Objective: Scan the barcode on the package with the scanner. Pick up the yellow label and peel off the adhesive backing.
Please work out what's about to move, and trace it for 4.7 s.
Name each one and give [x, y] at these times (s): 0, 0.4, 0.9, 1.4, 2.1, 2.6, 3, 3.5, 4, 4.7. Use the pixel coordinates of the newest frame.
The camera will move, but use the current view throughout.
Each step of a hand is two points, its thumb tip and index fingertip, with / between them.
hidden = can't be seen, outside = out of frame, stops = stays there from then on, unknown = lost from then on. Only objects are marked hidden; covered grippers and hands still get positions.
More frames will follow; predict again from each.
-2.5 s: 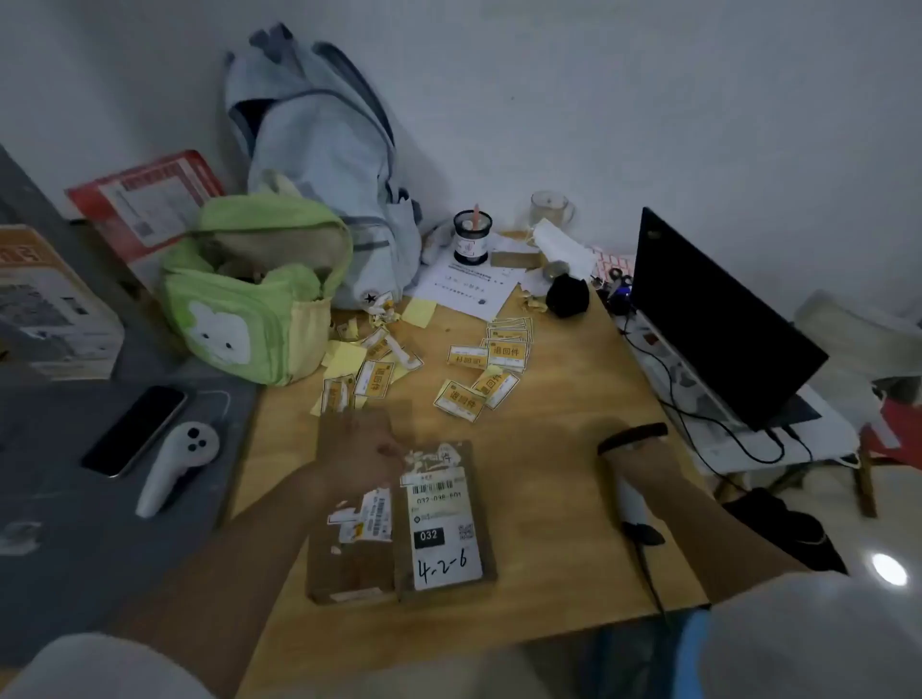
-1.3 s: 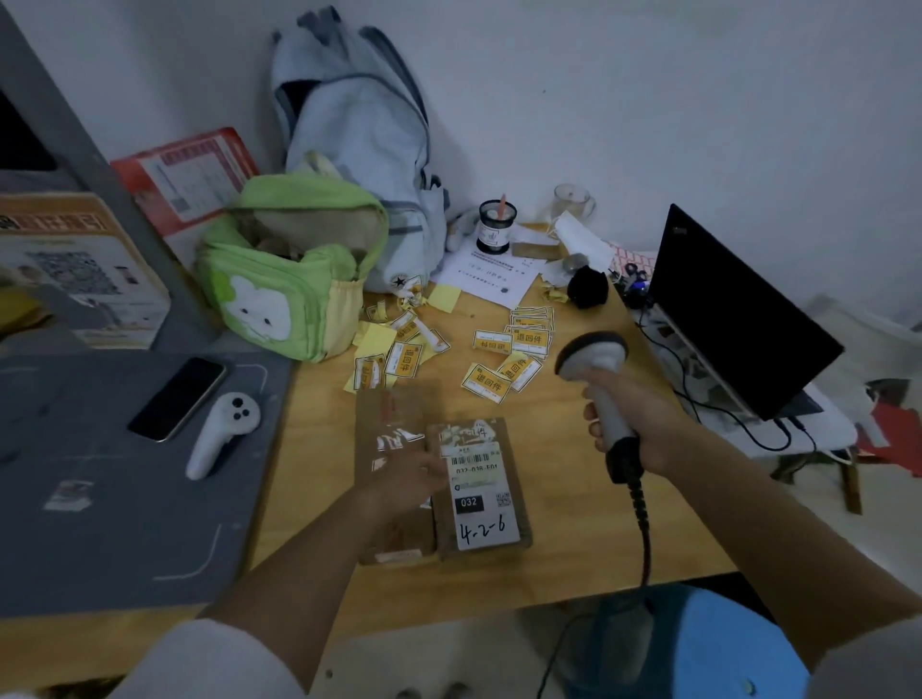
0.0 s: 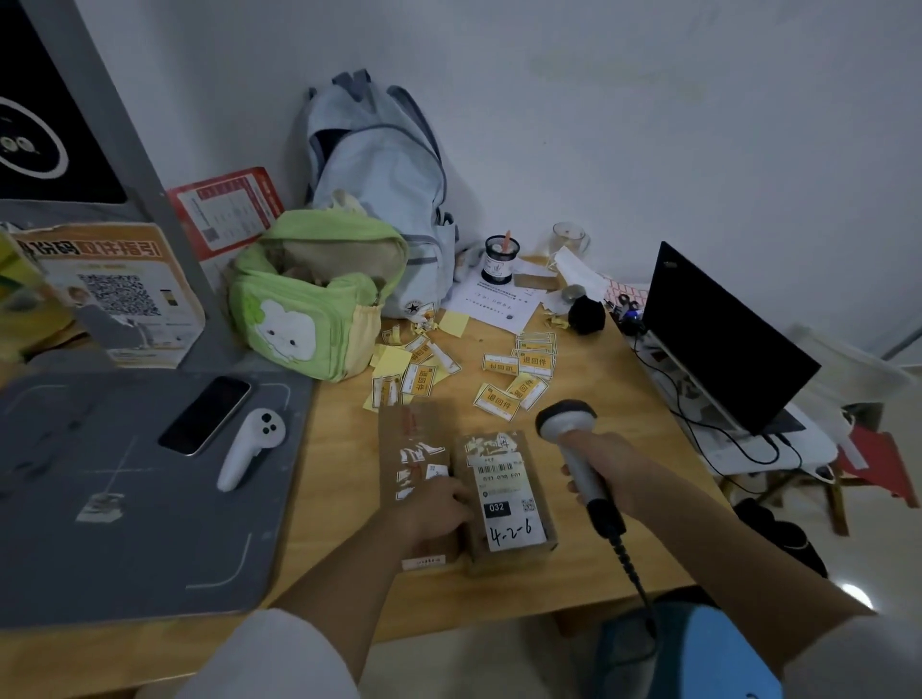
handheld barcode scanner: [579, 461] [618, 492] [618, 525] [624, 535] [622, 537] [622, 537] [622, 537] [622, 537] hidden hidden
yellow return label: [501, 365] [501, 365] [501, 365] [501, 365] [501, 365] [501, 365] [501, 365] [501, 365] [498, 360] [494, 288]
left hand: [468, 510]/[480, 501] [459, 479]/[467, 471] [471, 484]/[472, 481] [481, 490]/[485, 489] [483, 332]/[486, 324] [483, 327]/[487, 324] [475, 309]/[479, 307] [475, 323]/[476, 325] [463, 338]/[465, 341] [504, 310]/[485, 280]
right hand: [556, 439]/[559, 458] [589, 487]/[610, 495] [610, 527]/[623, 531] [617, 556]/[663, 528] [630, 316]/[620, 315] [633, 327]/[636, 318] [600, 306]/[593, 301] [552, 315]/[545, 313] [501, 368]/[497, 380] [503, 285]/[514, 276]

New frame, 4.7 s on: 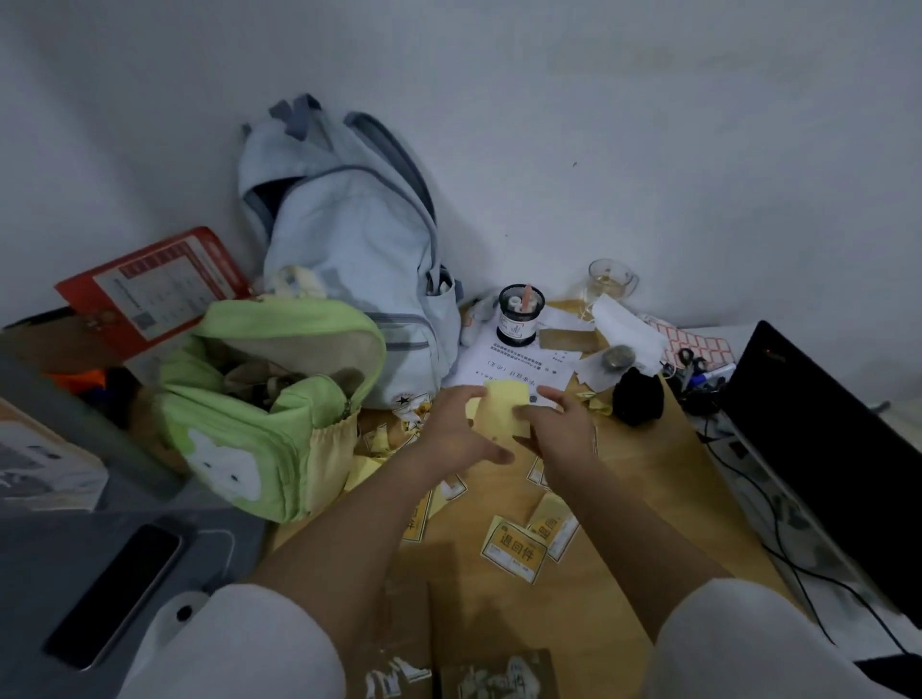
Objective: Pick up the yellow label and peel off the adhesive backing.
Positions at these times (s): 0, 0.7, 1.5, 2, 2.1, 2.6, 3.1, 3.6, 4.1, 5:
yellow return label: [503, 409] [374, 420] hidden hidden hidden hidden hidden hidden hidden hidden
left hand: [516, 460]/[489, 397] [350, 431]/[372, 426] unknown
right hand: [515, 410]/[531, 390] [437, 441]/[416, 446] unknown

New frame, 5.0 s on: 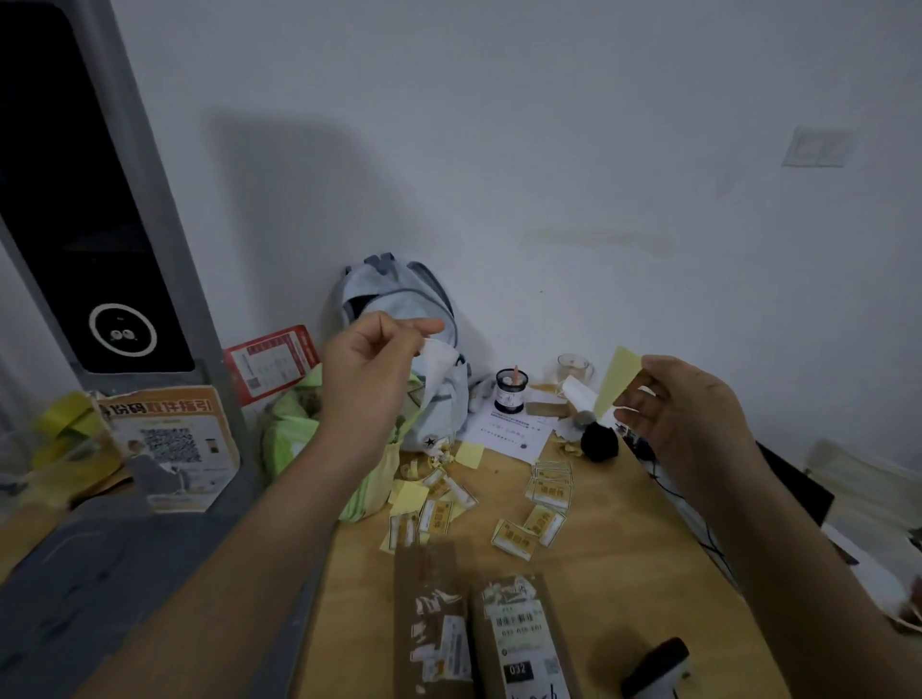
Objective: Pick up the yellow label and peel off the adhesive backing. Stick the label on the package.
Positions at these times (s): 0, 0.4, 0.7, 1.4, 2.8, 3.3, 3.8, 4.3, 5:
cardboard package marked 4-2-6: [524, 646] [524, 646] [524, 646] [524, 646] [524, 646] [524, 646] [524, 646] [520, 606] [539, 479]
yellow return label: [435, 366] [443, 404] [435, 440] [421, 467] [510, 511] [511, 572] [508, 591] [509, 595] [533, 460]
pale yellow label backing paper: [618, 380] [514, 441] [501, 475] [430, 531] stops
left hand: [414, 336]/[415, 362] [430, 369]/[432, 380] [429, 410]/[430, 413] [418, 437]/[421, 434] [487, 505]/[487, 503] [492, 570]/[490, 562] [502, 602]/[488, 586] [488, 600]/[481, 597] [510, 462]/[499, 440]
right hand: [639, 361]/[634, 369] [517, 433]/[513, 443] [488, 478]/[482, 484] [443, 482]/[423, 465] [530, 498]/[536, 507] [523, 551]/[529, 563] [516, 579]/[532, 585] [518, 580]/[533, 613] [539, 455]/[544, 470]

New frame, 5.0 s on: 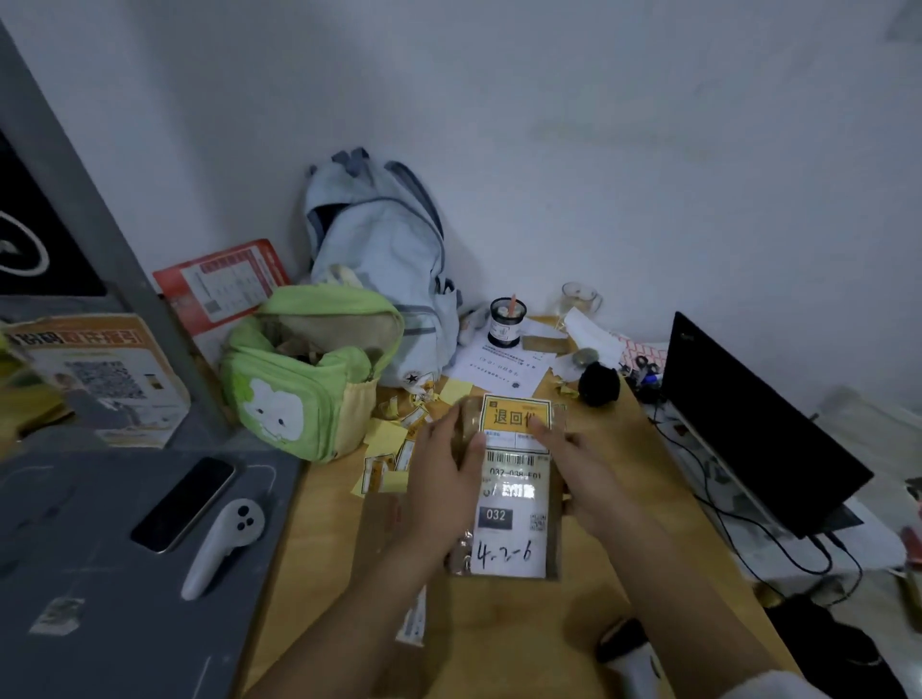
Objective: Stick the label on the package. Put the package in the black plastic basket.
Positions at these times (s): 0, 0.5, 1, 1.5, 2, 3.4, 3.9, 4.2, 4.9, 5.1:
cardboard package marked 4-2-6: [507, 490] [588, 358] [685, 309] outside hidden hidden hidden hidden hidden hidden
yellow return label: [516, 424] [581, 237] [710, 168] outside hidden hidden hidden hidden hidden hidden
left hand: [487, 428]/[476, 398] [523, 246]/[503, 232] [624, 199]/[598, 154] outside unknown
right hand: [523, 419]/[530, 432] [621, 262]/[633, 261] [745, 245]/[774, 218] outside unknown

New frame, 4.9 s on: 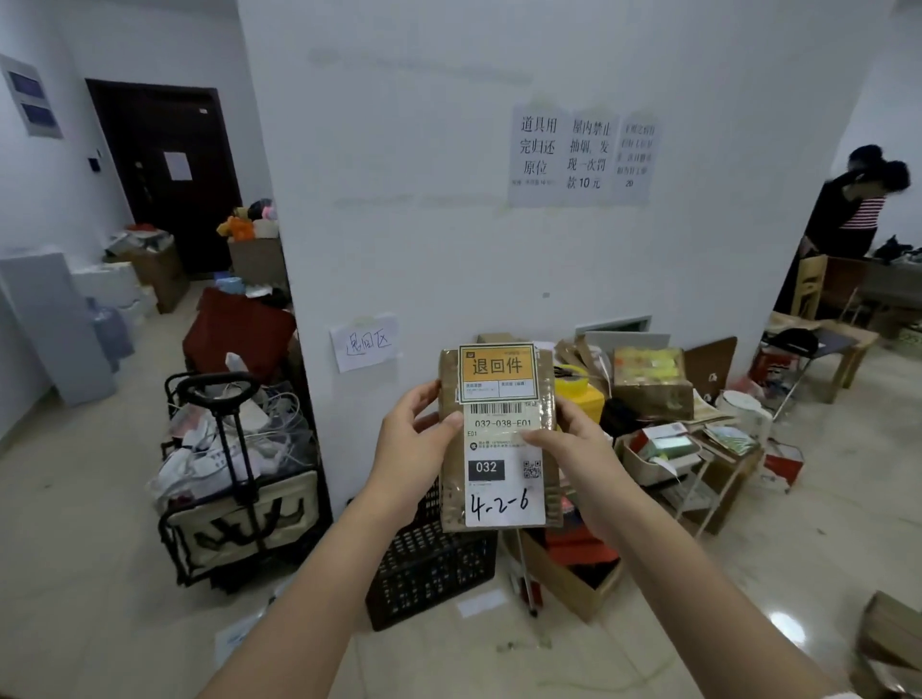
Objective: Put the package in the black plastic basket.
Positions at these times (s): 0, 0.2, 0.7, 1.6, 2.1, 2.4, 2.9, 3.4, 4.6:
cardboard package marked 4-2-6: [500, 437] [478, 402] [441, 332] [365, 311] [356, 326] [355, 325] [362, 355] [372, 417] [388, 513]
yellow return label: [497, 373] [475, 350] [434, 296] [362, 285] [351, 305] [349, 304] [356, 337] [365, 401] [383, 500]
left hand: [456, 410]/[445, 376] [441, 381]/[433, 353] [416, 315]/[406, 301] [346, 298]/[343, 287] [344, 322]/[343, 303] [341, 320]/[338, 304] [351, 354]/[348, 342] [363, 417]/[356, 411] [387, 516]/[381, 510]
right hand: [525, 431]/[527, 391] [498, 396]/[503, 364] [459, 325]/[454, 309] [379, 306]/[383, 301] [371, 324]/[371, 317] [369, 322]/[367, 315] [374, 352]/[376, 351] [385, 410]/[383, 407] [399, 515]/[395, 509]

